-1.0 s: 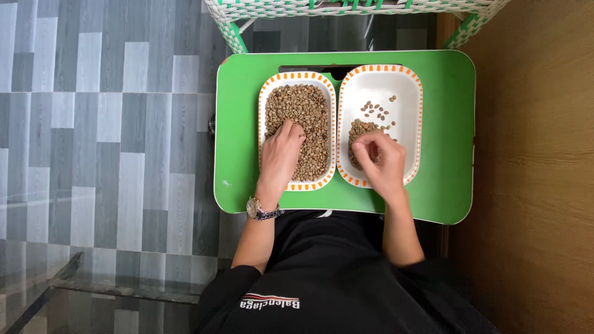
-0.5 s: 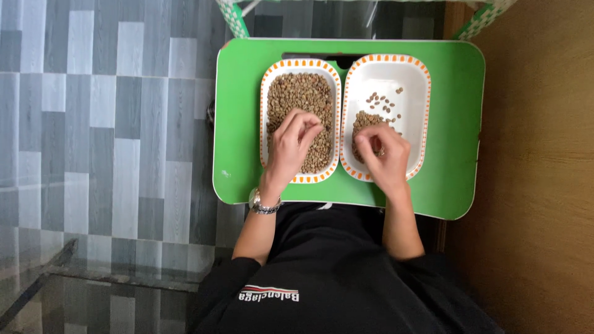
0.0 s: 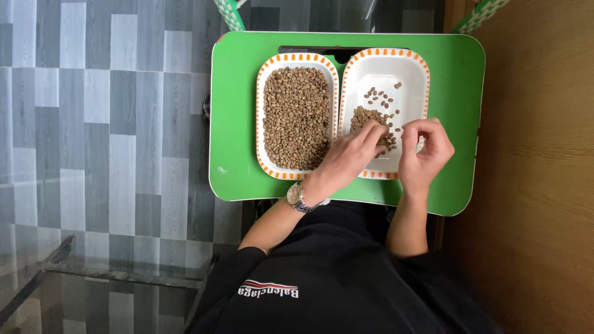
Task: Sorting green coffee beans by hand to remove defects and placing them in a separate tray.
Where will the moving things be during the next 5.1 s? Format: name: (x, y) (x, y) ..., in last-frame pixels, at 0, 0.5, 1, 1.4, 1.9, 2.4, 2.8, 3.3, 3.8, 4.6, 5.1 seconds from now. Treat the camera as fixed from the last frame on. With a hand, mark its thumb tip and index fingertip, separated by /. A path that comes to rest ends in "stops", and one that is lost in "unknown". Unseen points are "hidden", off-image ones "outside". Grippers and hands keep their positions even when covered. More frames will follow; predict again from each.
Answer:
green coffee bean: hidden hidden hidden hidden hidden hidden hidden (306, 131) (308, 131) (335, 129) hidden
green coffee bean: hidden hidden hidden hidden hidden hidden hidden hidden (301, 136) (311, 140) (371, 147)
left hand: (378, 144)/(386, 135) (299, 91)/(299, 76) (277, 121)/(299, 101) (283, 145)/(296, 115) (287, 141)/(297, 126) (298, 141)/(300, 132) (301, 140)/(302, 134) (299, 138)/(303, 134) (298, 139)/(301, 136) (309, 142)/(312, 140) (366, 148)/(372, 146)
right hand: (409, 123)/(405, 128) (350, 126)/(353, 126) (344, 129)/(347, 129) (314, 138)/(314, 120) (312, 138)/(307, 126) (310, 135)/(308, 129) (307, 135)/(307, 128) (312, 134)/(309, 129) (312, 135)/(309, 130) (336, 132)/(335, 127) (393, 129)/(398, 120)

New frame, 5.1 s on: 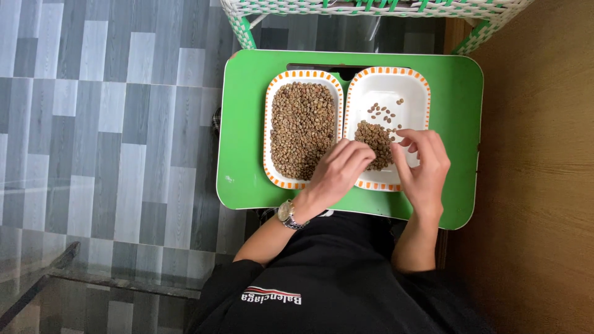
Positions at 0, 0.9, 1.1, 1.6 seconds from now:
green coffee bean: hidden hidden (308, 140) (304, 128)
left hand: (369, 159)/(374, 157) (305, 141)/(305, 133) (306, 142)/(307, 135) (303, 133)/(307, 125)
right hand: (394, 141)/(399, 132) (314, 149)/(315, 139) stops

